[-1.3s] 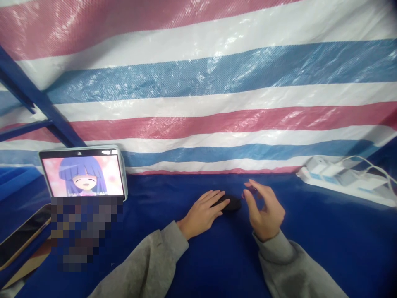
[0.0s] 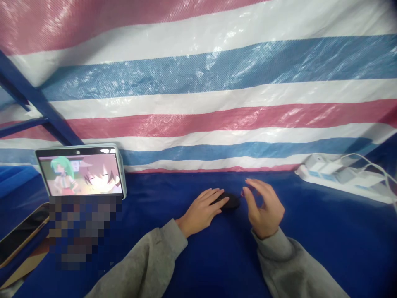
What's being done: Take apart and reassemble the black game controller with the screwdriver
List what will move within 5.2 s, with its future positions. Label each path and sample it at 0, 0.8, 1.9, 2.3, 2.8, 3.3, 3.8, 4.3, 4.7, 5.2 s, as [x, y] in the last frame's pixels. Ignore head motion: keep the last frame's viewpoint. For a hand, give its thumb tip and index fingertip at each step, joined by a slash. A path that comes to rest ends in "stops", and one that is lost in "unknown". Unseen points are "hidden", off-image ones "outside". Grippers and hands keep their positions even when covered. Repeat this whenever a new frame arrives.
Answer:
right hand: [247, 189]/[246, 181] [247, 190]/[248, 181] [246, 189]/[247, 180] [248, 190]/[247, 181] [248, 191]/[245, 180] [248, 190]/[247, 180] [248, 190]/[247, 179] [249, 191]/[246, 180] [247, 190]/[247, 178] [241, 188]/[246, 172]

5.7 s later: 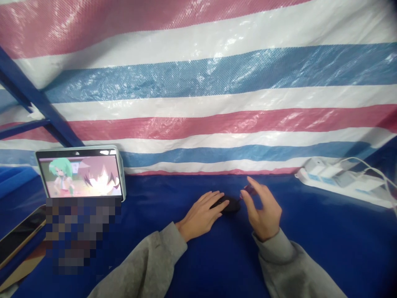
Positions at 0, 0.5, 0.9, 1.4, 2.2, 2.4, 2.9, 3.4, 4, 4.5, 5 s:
small screwdriver with clear purple and red handle: [243, 195] [254, 195] [244, 215] [242, 219] [241, 226] stops
left hand: [220, 214]/[230, 203] [220, 216]/[229, 206] [221, 209]/[225, 198] [214, 198]/[218, 192] [217, 203]/[219, 199] [218, 205]/[219, 200] [215, 203]/[218, 201] [214, 203]/[218, 201] [216, 204]/[220, 201] [216, 205]/[220, 204] [216, 204]/[219, 205]
right hand: [246, 193]/[247, 177] [256, 186]/[269, 171] [240, 202]/[238, 194] [237, 205]/[237, 194] [230, 210]/[225, 197] stops

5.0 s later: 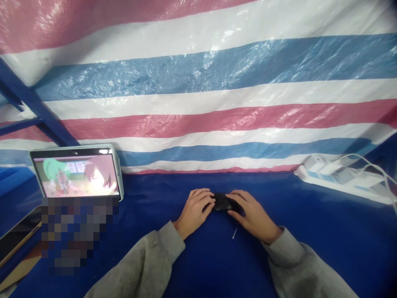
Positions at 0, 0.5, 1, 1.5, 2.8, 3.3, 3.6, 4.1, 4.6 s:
black mouse-shaped controller: [221, 201] [222, 202] [221, 202] [224, 203] [229, 200] [232, 203] stops
small screwdriver with clear purple and red handle: [238, 224] [238, 224] [238, 224] [238, 224] [250, 190] [246, 190] stops
left hand: [214, 203]/[217, 203] [214, 203]/[217, 203] [215, 203]/[217, 202] [220, 210]/[221, 196] [231, 210]/[233, 194] [232, 214]/[236, 199] stops
right hand: [232, 208]/[226, 196] [232, 208]/[226, 196] [232, 208]/[226, 196] [232, 209]/[226, 194] [257, 178]/[257, 173] [254, 187]/[249, 172] stops

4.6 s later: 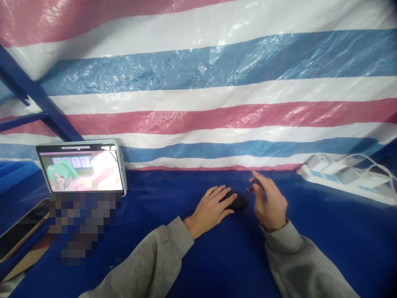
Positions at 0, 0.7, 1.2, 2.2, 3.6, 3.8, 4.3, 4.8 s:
small screwdriver with clear purple and red handle: [250, 188] [250, 189] [253, 191] [253, 190] [254, 188] [253, 189] [253, 190] [222, 177]
right hand: [256, 186]/[251, 172] [251, 187]/[250, 176] [250, 185]/[260, 179] [255, 185]/[260, 173] [258, 186]/[262, 168] [256, 186]/[262, 169] [258, 189]/[261, 171] [257, 186]/[252, 182]

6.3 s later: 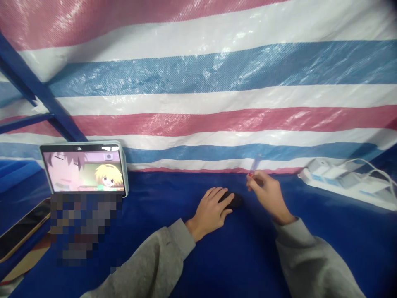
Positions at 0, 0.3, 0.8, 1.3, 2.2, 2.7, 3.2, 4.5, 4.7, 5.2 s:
small screwdriver with clear purple and red handle: [252, 172] [254, 183] [253, 189] [250, 190] [253, 190] [254, 191] stops
left hand: [231, 210]/[234, 196] [232, 211]/[236, 197] [233, 211]/[236, 197] [234, 213]/[237, 198] [235, 213]/[238, 199] [234, 213]/[238, 199] [234, 213]/[238, 198] [232, 214]/[238, 203] stops
right hand: [247, 176]/[250, 183] [248, 189]/[248, 194] [248, 193]/[247, 196] [246, 192]/[246, 198] [251, 186]/[257, 173] [254, 188]/[258, 176] [258, 188]/[262, 172] [258, 186]/[262, 173] [259, 188]/[266, 172] [261, 188]/[261, 172]

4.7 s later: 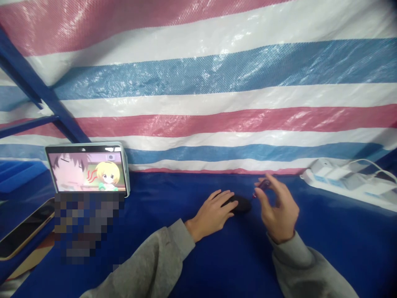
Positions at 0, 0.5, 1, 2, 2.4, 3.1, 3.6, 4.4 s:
right hand: [259, 189]/[266, 172] [262, 189]/[262, 172] [257, 188]/[262, 174] [258, 188]/[264, 173] [257, 189]/[263, 174] [256, 187]/[265, 171] [260, 188]/[275, 171] [261, 188]/[263, 174]

